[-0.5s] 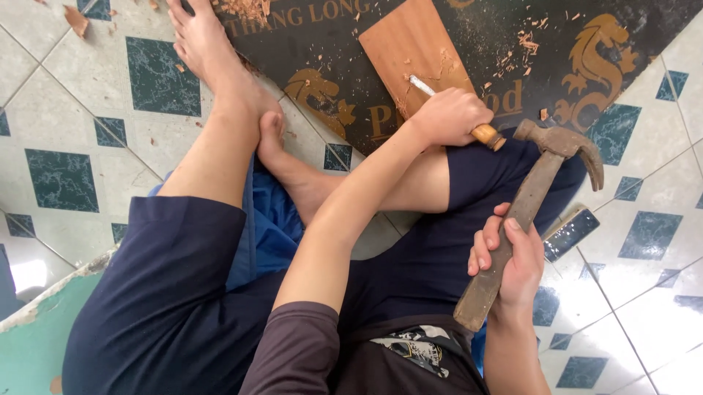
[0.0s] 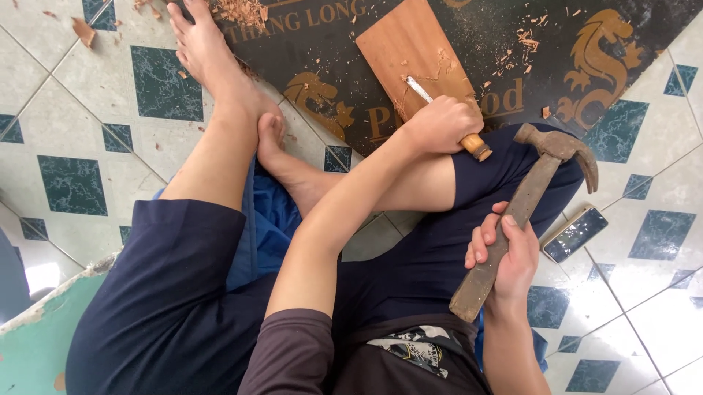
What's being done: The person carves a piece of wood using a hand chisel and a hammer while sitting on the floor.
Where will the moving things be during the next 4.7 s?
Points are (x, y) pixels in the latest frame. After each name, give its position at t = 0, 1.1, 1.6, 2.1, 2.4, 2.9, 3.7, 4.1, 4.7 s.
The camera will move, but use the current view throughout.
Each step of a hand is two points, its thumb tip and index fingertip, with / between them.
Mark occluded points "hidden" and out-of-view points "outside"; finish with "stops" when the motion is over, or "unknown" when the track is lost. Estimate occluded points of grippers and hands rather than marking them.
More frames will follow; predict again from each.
wooden-handled chisel: (448, 117) (446, 119) (448, 118) (452, 110) (452, 110) (444, 112) (439, 112) (437, 111) (444, 99)
claw hammer: (517, 211) (522, 219) (521, 221) (511, 219) (520, 223) (509, 218) (515, 216) (500, 211) (547, 195)
reddish-brown wooden board: (417, 66) (417, 66) (417, 66) (416, 65) (412, 66) (407, 71) (404, 70) (403, 70) (399, 73)
left hand: (466, 138)/(464, 136) (464, 142)/(462, 138) (466, 140)/(464, 136) (469, 129)/(468, 125) (468, 129)/(468, 123) (462, 129)/(464, 124) (465, 132)/(456, 125) (456, 130)/(452, 124) (466, 98)/(473, 89)
right hand: (507, 219)/(495, 208) (510, 225)/(500, 215) (508, 228)/(497, 216) (502, 223)/(494, 212) (507, 223)/(499, 214) (502, 219)/(490, 209) (502, 212)/(495, 203) (491, 209)/(482, 201) (542, 194)/(532, 183)

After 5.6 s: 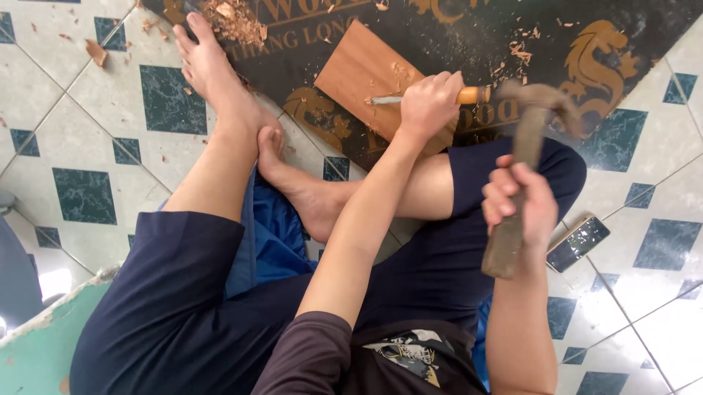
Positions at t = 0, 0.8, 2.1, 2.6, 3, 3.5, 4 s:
wooden-handled chisel: (432, 98) (428, 96) (420, 92) (409, 69) (407, 57) stops
claw hammer: (521, 173) (522, 173) (514, 166) (524, 145) (522, 144) (519, 141) (516, 141)
left hand: (442, 85)/(448, 97) (447, 86)/(446, 92) (432, 84)/(436, 90) (459, 50)/(424, 65) (434, 37)/(422, 36) (430, 31)/(418, 37) (439, 30)/(419, 35)
right hand: (516, 166)/(503, 162) (512, 165)/(505, 161) (510, 160)/(495, 159) (525, 135)/(510, 132) (524, 135)/(510, 131) (520, 134)/(507, 130) (517, 133)/(505, 129)

